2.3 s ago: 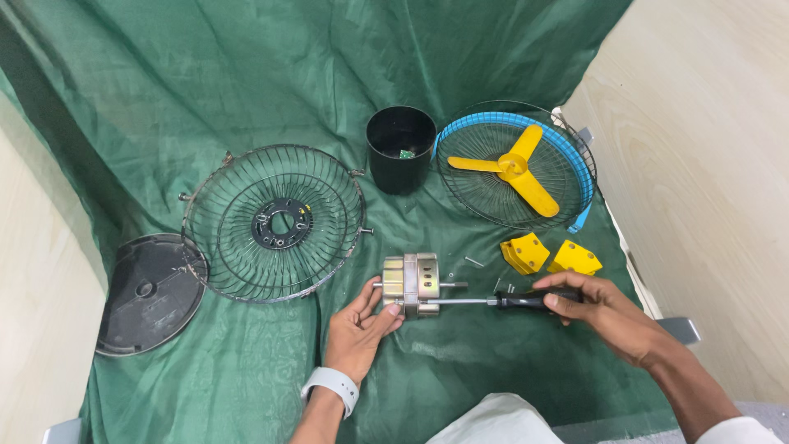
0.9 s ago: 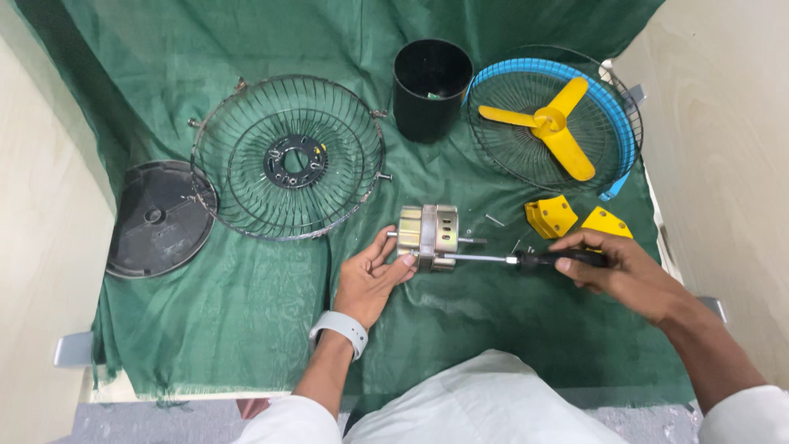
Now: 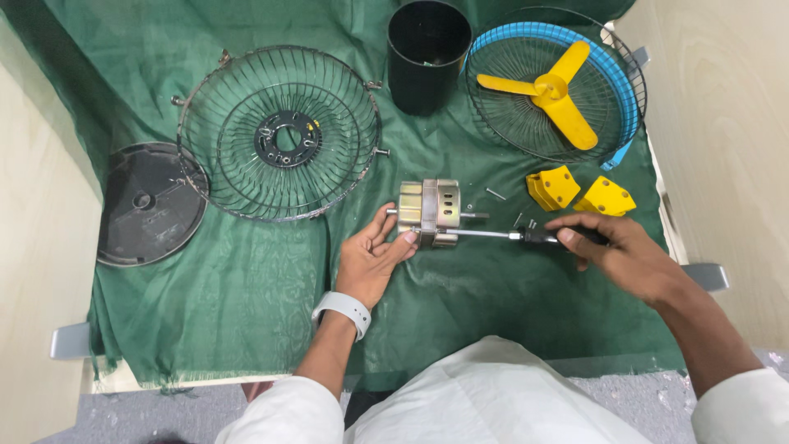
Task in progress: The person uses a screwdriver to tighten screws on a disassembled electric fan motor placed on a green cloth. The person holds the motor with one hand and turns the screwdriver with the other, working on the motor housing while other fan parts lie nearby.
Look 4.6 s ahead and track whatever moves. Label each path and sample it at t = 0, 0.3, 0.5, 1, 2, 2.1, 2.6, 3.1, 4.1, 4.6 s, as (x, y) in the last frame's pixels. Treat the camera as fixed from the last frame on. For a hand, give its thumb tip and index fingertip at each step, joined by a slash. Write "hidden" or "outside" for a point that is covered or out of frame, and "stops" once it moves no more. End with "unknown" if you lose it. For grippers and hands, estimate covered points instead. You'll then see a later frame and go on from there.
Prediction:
right hand: (561, 238)/(547, 230) (548, 256)/(551, 234) (550, 253)/(549, 234) (551, 251)/(549, 226) (548, 250)/(550, 222) (551, 247)/(555, 223) (554, 247)/(549, 221) (556, 238)/(548, 228) (551, 257)/(556, 237) (563, 237)/(545, 228)

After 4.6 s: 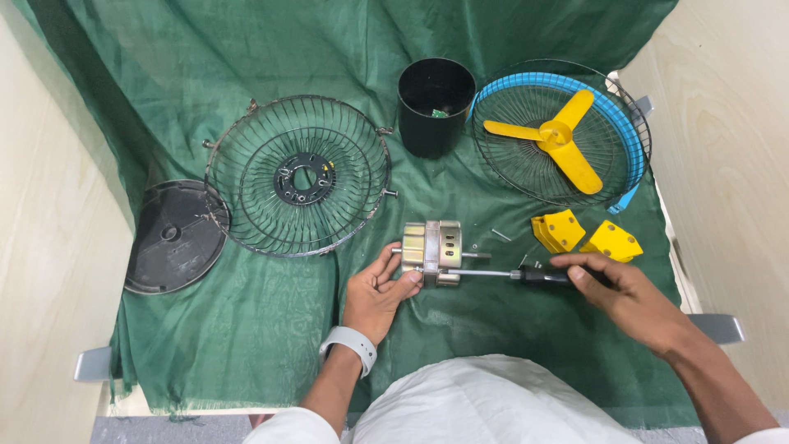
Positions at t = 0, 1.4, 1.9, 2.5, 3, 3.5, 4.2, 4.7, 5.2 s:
right hand: (572, 278)/(555, 269) (569, 280)/(557, 272) (566, 295)/(566, 276) (565, 296)/(573, 273) (573, 277)/(559, 273) (575, 291)/(571, 273) (566, 299)/(575, 282) (570, 278)/(558, 275) (568, 295)/(568, 279)

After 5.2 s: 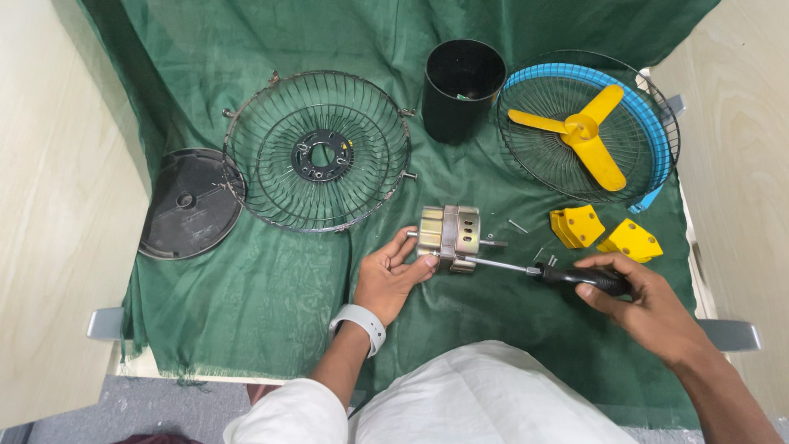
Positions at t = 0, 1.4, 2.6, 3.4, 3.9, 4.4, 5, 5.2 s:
right hand: (579, 291)/(580, 275) (580, 299)/(584, 275) (590, 278)/(574, 271) (579, 287)/(573, 276) (574, 300)/(580, 280) (580, 290)/(567, 271) (582, 298)/(575, 273) (581, 282)/(571, 271)

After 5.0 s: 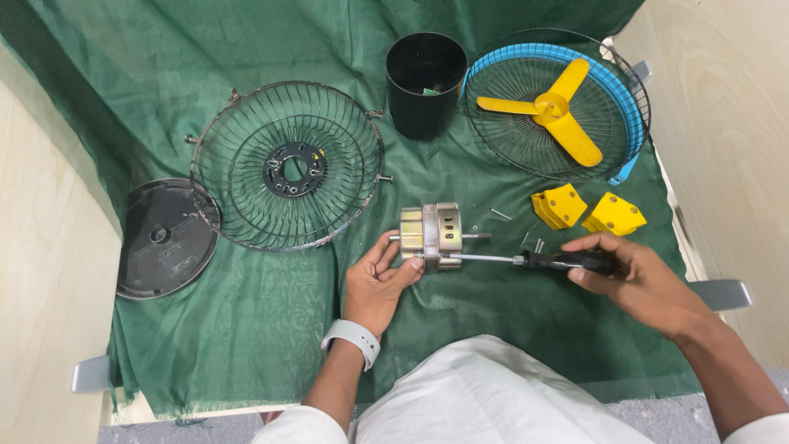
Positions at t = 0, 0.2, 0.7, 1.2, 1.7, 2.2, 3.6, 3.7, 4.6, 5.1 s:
right hand: (572, 278)/(562, 254) (570, 262)/(559, 252) (567, 280)/(568, 254) (570, 262)/(561, 253) (587, 262)/(581, 248) (590, 264)/(578, 248) (585, 250)/(590, 221) (588, 248)/(581, 233) (605, 232)/(580, 235) (605, 250)/(582, 237)

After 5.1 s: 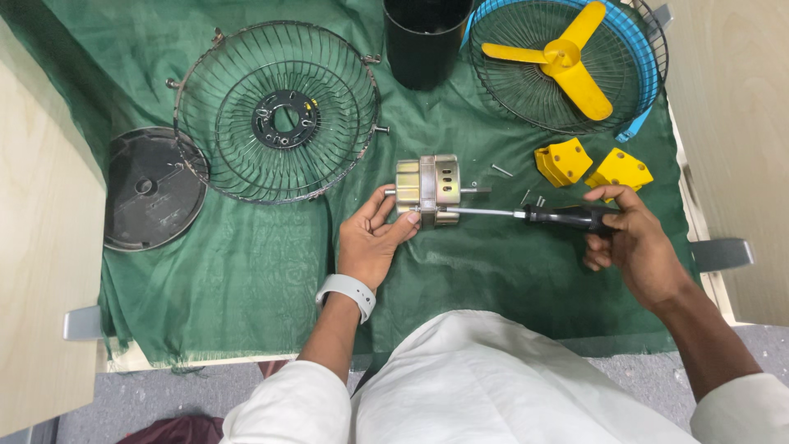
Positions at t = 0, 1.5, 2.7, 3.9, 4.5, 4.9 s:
right hand: (611, 215)/(588, 201) (601, 198)/(578, 205) (601, 191)/(576, 196) (599, 192)/(579, 191) (599, 203)/(588, 174) (594, 206)/(576, 198)

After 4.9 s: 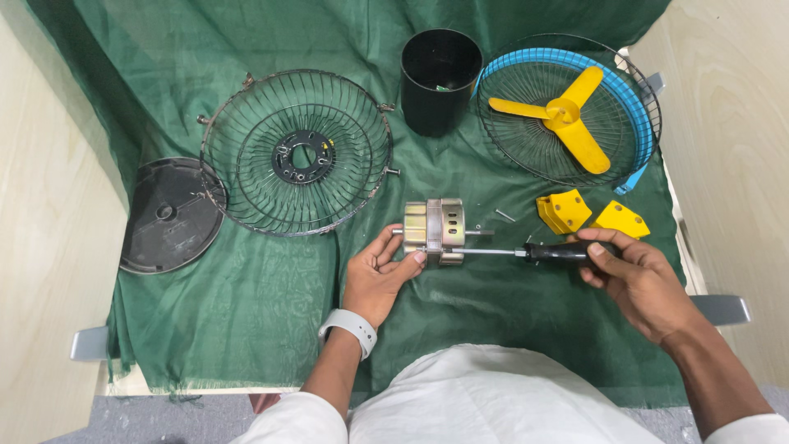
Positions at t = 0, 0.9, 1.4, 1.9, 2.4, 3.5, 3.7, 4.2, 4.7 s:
right hand: (595, 249)/(577, 241) (595, 253)/(582, 235) (591, 253)/(575, 238) (590, 243)/(579, 250) (592, 259)/(585, 241) (588, 254)/(576, 235) (585, 243)/(571, 240) (584, 239)/(566, 250) (581, 266)/(576, 246)

